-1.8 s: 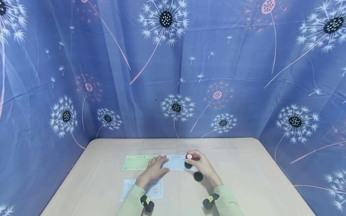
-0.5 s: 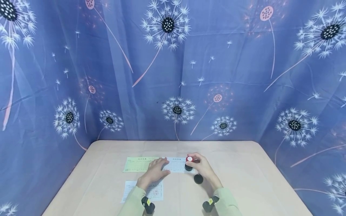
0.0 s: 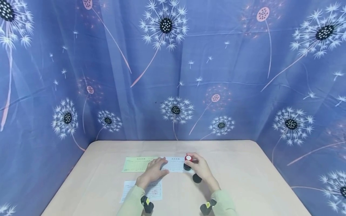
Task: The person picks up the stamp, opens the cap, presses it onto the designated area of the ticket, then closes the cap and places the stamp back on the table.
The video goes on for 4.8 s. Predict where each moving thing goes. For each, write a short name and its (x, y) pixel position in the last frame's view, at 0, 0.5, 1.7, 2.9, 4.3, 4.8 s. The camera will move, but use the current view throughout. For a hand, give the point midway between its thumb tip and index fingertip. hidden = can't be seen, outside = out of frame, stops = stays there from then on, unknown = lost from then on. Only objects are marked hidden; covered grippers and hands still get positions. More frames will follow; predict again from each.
left hand: (171, 166) (170, 166) (170, 166) (142, 158) (132, 164) (131, 163)

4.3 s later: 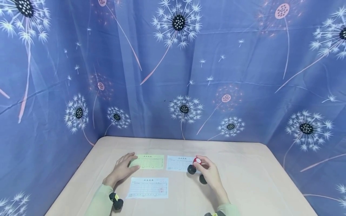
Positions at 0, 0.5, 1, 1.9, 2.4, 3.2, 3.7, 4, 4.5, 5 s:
red-handled stamp with black base: (194, 166) (194, 166) (191, 166) (183, 162) (176, 160) (169, 158) (164, 158) (160, 160) (158, 160) (158, 161)
right hand: (197, 160) (196, 160) (193, 161) (184, 157) (176, 155) (169, 153) (164, 153) (159, 155) (157, 156) (157, 157)

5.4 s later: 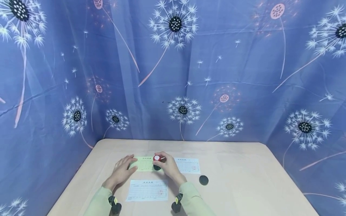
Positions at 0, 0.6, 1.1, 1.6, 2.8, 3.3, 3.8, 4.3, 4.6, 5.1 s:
red-handled stamp with black base: (157, 162) (157, 162) (157, 162) (157, 162) (157, 162) (157, 162) (161, 160) (162, 164) (165, 165) (172, 167)
right hand: (155, 158) (155, 159) (156, 159) (156, 159) (156, 158) (156, 158) (161, 156) (162, 159) (166, 161) (173, 162)

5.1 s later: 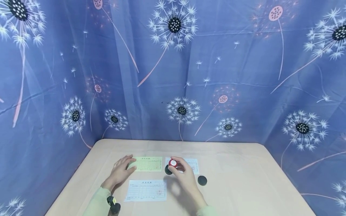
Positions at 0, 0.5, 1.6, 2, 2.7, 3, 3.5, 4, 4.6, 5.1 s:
red-handled stamp with black base: (171, 167) (180, 165) (190, 165) (194, 162) (197, 162) (199, 161) (201, 161) (202, 160) (205, 159) (207, 158)
right hand: (172, 162) (181, 161) (192, 160) (196, 158) (199, 157) (201, 156) (204, 156) (206, 155) (208, 154) (211, 154)

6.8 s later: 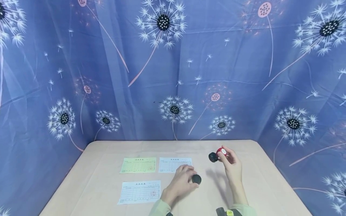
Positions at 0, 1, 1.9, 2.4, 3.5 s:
red-handled stamp with black base: (217, 155) (212, 155) (208, 156) (205, 157) (195, 158)
round black stamp cap: (196, 179) (192, 176) (189, 174) (188, 171) (183, 166)
left hand: (200, 179) (196, 176) (194, 174) (192, 172) (188, 166)
right hand: (223, 150) (217, 150) (214, 151) (211, 152) (202, 154)

